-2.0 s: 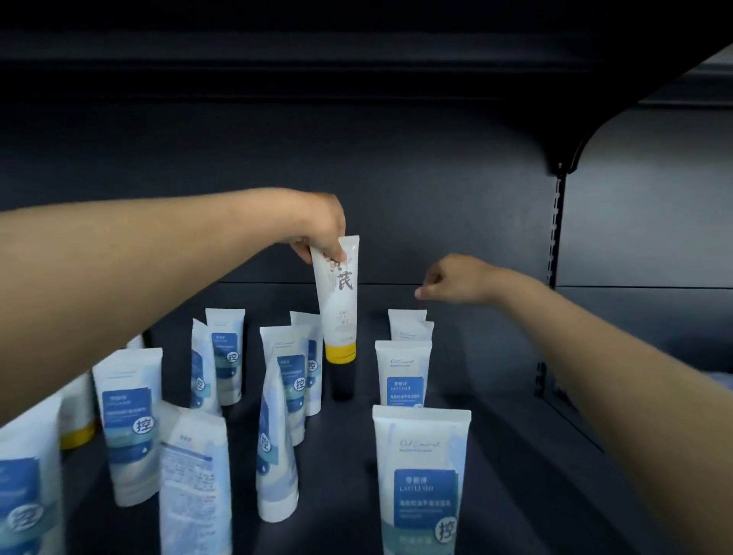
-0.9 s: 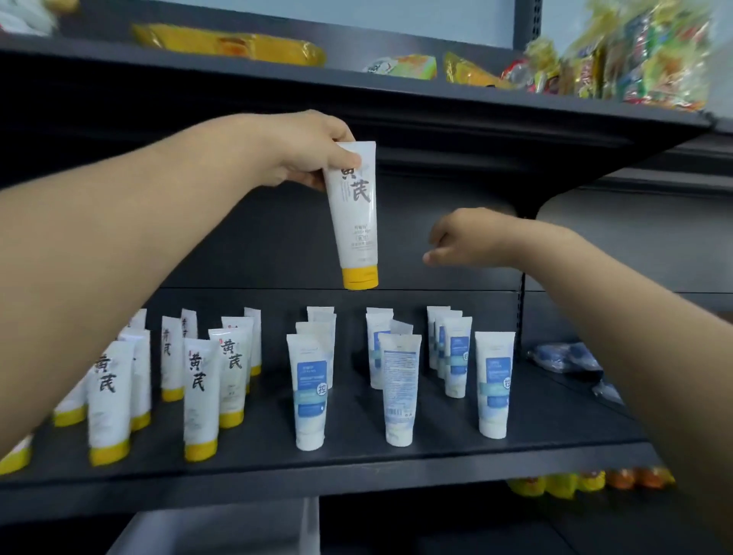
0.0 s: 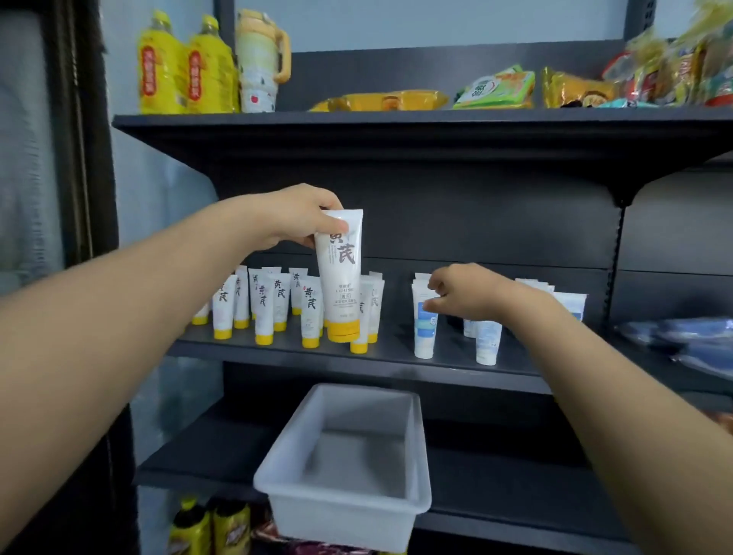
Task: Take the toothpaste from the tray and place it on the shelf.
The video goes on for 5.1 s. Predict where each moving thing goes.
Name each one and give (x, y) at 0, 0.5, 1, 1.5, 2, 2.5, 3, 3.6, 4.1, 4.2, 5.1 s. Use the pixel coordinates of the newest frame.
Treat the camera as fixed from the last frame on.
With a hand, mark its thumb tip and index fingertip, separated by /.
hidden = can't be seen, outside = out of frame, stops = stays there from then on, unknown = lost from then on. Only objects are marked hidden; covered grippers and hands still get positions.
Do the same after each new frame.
white tube with yellow cap: (341, 275) (199, 253) (186, 228) (246, 219) (281, 243) (287, 274) (287, 282) (278, 280) stops
left hand: (346, 228)/(348, 228) (222, 211)/(224, 212) (205, 196)/(204, 197) (255, 194)/(257, 194) (295, 227)/(295, 227) (299, 269)/(295, 262) (299, 279)/(296, 275) (265, 229)/(259, 233) (222, 236)/(215, 239) (212, 242)/(207, 244) (153, 270)/(151, 262)
right hand: (420, 300)/(429, 284) (307, 285)/(324, 278) (275, 255)/(293, 255) (303, 242)/(314, 239) (311, 244)/(319, 241) (315, 253)/(323, 251) (315, 253)/(326, 253) (295, 235)/(307, 233) (238, 239)/(255, 231) (233, 246)/(251, 242) (203, 269)/(222, 255)

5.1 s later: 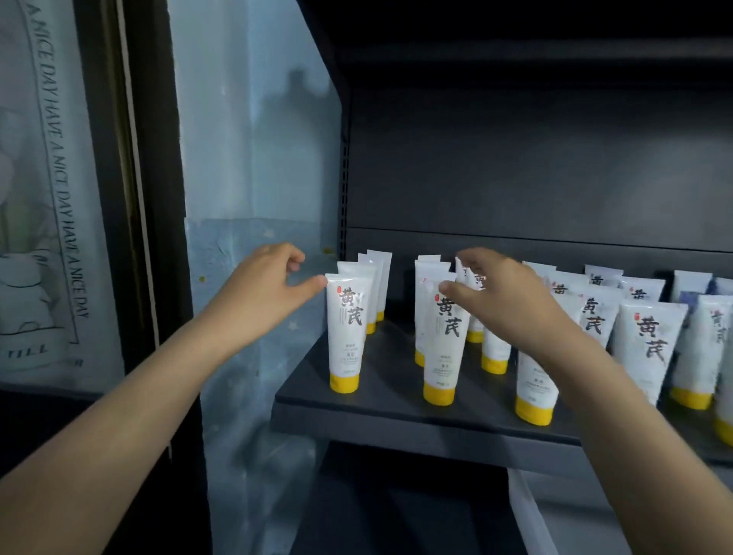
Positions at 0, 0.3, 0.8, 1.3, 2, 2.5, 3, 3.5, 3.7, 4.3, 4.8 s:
left hand: (324, 274)/(306, 255) (339, 320)/(327, 306) (354, 334)/(340, 317) (347, 346)/(348, 328) (348, 347)/(344, 329) (348, 347)/(344, 330) (338, 374)/(335, 353) (385, 400)/(374, 364) (497, 416)/(463, 375) (592, 398)/(544, 366) (548, 357)/(498, 329)
right hand: (439, 276)/(454, 245) (435, 324)/(476, 286) (436, 339)/(442, 333) (432, 355)/(446, 340) (428, 352)/(444, 336) (429, 352)/(444, 336) (431, 385)/(449, 360) (566, 450)/(571, 403) (692, 489)/(679, 421) outside (642, 383)/(651, 359)

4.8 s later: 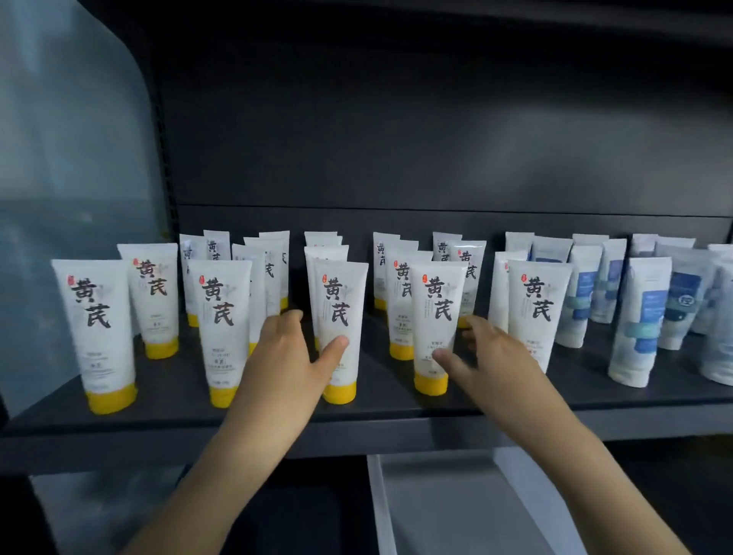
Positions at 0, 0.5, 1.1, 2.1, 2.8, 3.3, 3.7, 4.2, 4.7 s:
left hand: (341, 331)/(303, 306) (352, 366)/(341, 339) (352, 366)/(328, 339) (331, 385)/(300, 367) (191, 227)/(165, 223) (176, 181)/(164, 179) (204, 201)/(196, 196) (222, 229)/(227, 223) (234, 234)/(234, 237)
right hand: (432, 345)/(448, 319) (417, 356)/(425, 327) (417, 361)/(423, 329) (435, 390)/(442, 356) (336, 254)/(354, 240) (256, 195)/(279, 192) (269, 207)/(283, 205) (272, 236)/(275, 233) (265, 233)/(274, 235)

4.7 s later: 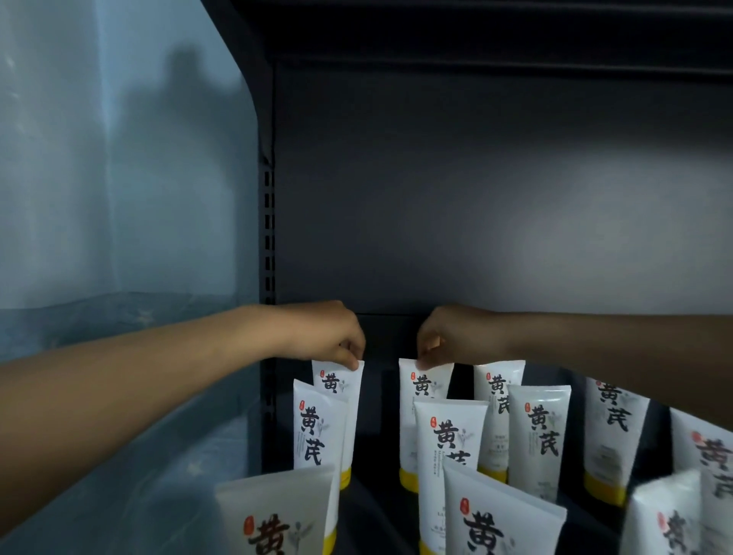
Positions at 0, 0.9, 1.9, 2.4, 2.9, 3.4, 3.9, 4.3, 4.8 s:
white tube with yellow cap: (341, 400) (339, 396) (344, 381) stops
white tube with yellow cap: (278, 515) (278, 515) (278, 515) (278, 515) (278, 515) (278, 515) (286, 497) (285, 507) (293, 508)
white tube with yellow cap: (502, 513) (502, 513) (502, 513) (502, 513) (502, 513) (502, 513) (471, 531) outside outside
left hand: (361, 362)/(355, 361) (350, 354)/(346, 354) (335, 338)/(328, 329) (336, 290)/(299, 295) (339, 347)/(303, 340) (314, 448)/(282, 426) (308, 488)/(305, 465) (302, 490)/(312, 466) (310, 483)/(316, 458)
right hand: (410, 361)/(418, 359) (419, 363)/(411, 360) (415, 347)/(420, 342) (412, 333)/(435, 313) (492, 437)/(528, 411) (497, 498)/(517, 441) (485, 527)/(475, 481) (488, 529)/(464, 486) (485, 529)/(460, 481)

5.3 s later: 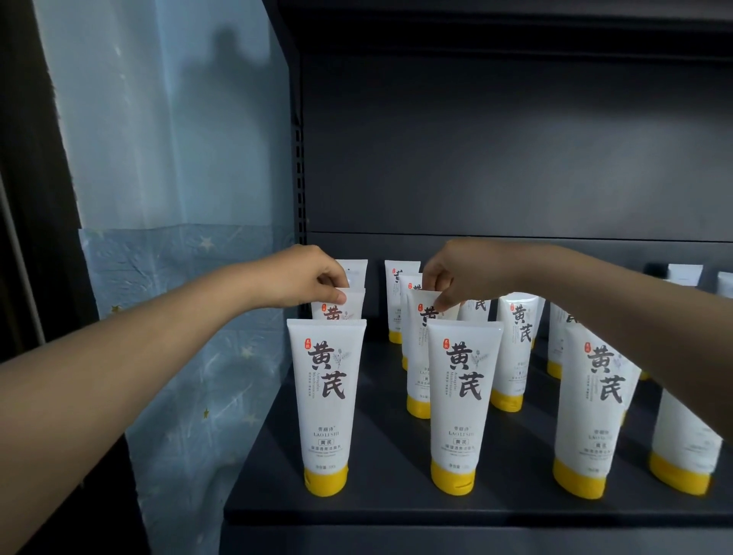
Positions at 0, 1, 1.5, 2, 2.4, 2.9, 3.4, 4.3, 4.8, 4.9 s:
white tube with yellow cap: (338, 307) (339, 323) stops
white tube with yellow cap: (423, 338) (440, 334) stops
white tube with yellow cap: (346, 284) (346, 284) (346, 284) (346, 284) (346, 284) (344, 291) (347, 293) (345, 292) (350, 309) (350, 309)
white tube with yellow cap: (408, 286) (408, 286) (408, 286) (408, 286) (408, 286) (411, 305) (411, 310) (414, 313) (422, 316) (422, 316)
left hand: (346, 296)/(347, 292) (345, 282)/(336, 283) (363, 247)/(336, 242) (367, 219)/(351, 211) (360, 248)/(353, 243) (356, 281)/(357, 276) (361, 281)/(356, 280) (358, 277)/(358, 275) (386, 212)/(370, 213) (402, 206)/(380, 208)
right hand: (430, 309)/(423, 298) (431, 300)/(438, 297) (443, 258)/(459, 260) (450, 245)/(463, 235) (415, 262)/(417, 250) (406, 288)/(409, 285) (403, 286)/(402, 284) (404, 283)/(406, 279) (431, 239)/(438, 230) (446, 229)/(455, 219)

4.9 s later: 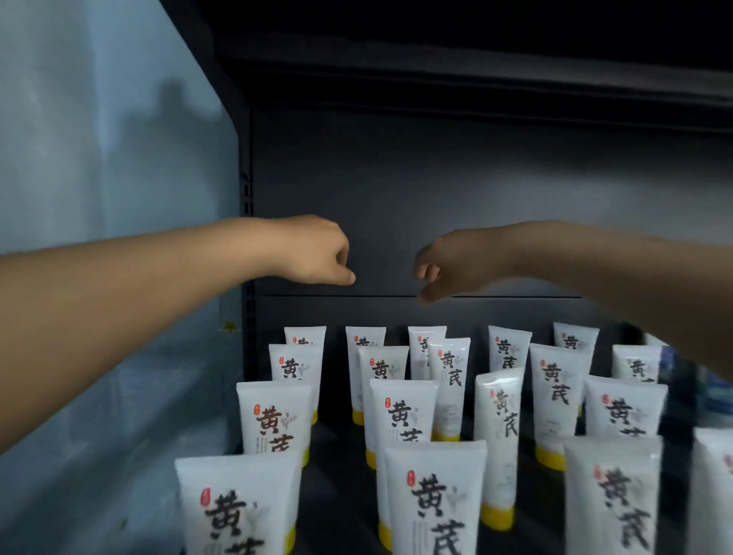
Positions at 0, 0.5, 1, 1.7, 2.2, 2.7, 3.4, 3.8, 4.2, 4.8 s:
white tube with yellow cap: (499, 444) (499, 444) (499, 444) (499, 444) (505, 409) (518, 410) (520, 409) (537, 403) stops
white tube with yellow cap: (623, 410) (623, 410) (623, 410) (623, 410) (624, 428) (620, 429) (617, 432) (625, 412) stops
left hand: (358, 273)/(335, 273) (526, 276)/(478, 277) (630, 365)/(570, 359) (546, 357)/(506, 352) (516, 399)/(507, 388) (523, 404)/(518, 396) (521, 399)/(508, 391) (547, 359)/(509, 356) (563, 332)/(516, 328) (490, 316)/(465, 310)
right hand: (410, 298)/(420, 284) (639, 320)/(623, 291) outside/(713, 361) (614, 384)/(599, 379) (619, 412)/(612, 405) (614, 408)/(606, 403) (610, 409)/(588, 399) (620, 353)/(610, 350) (643, 346)/(631, 321) (571, 328)/(570, 314)

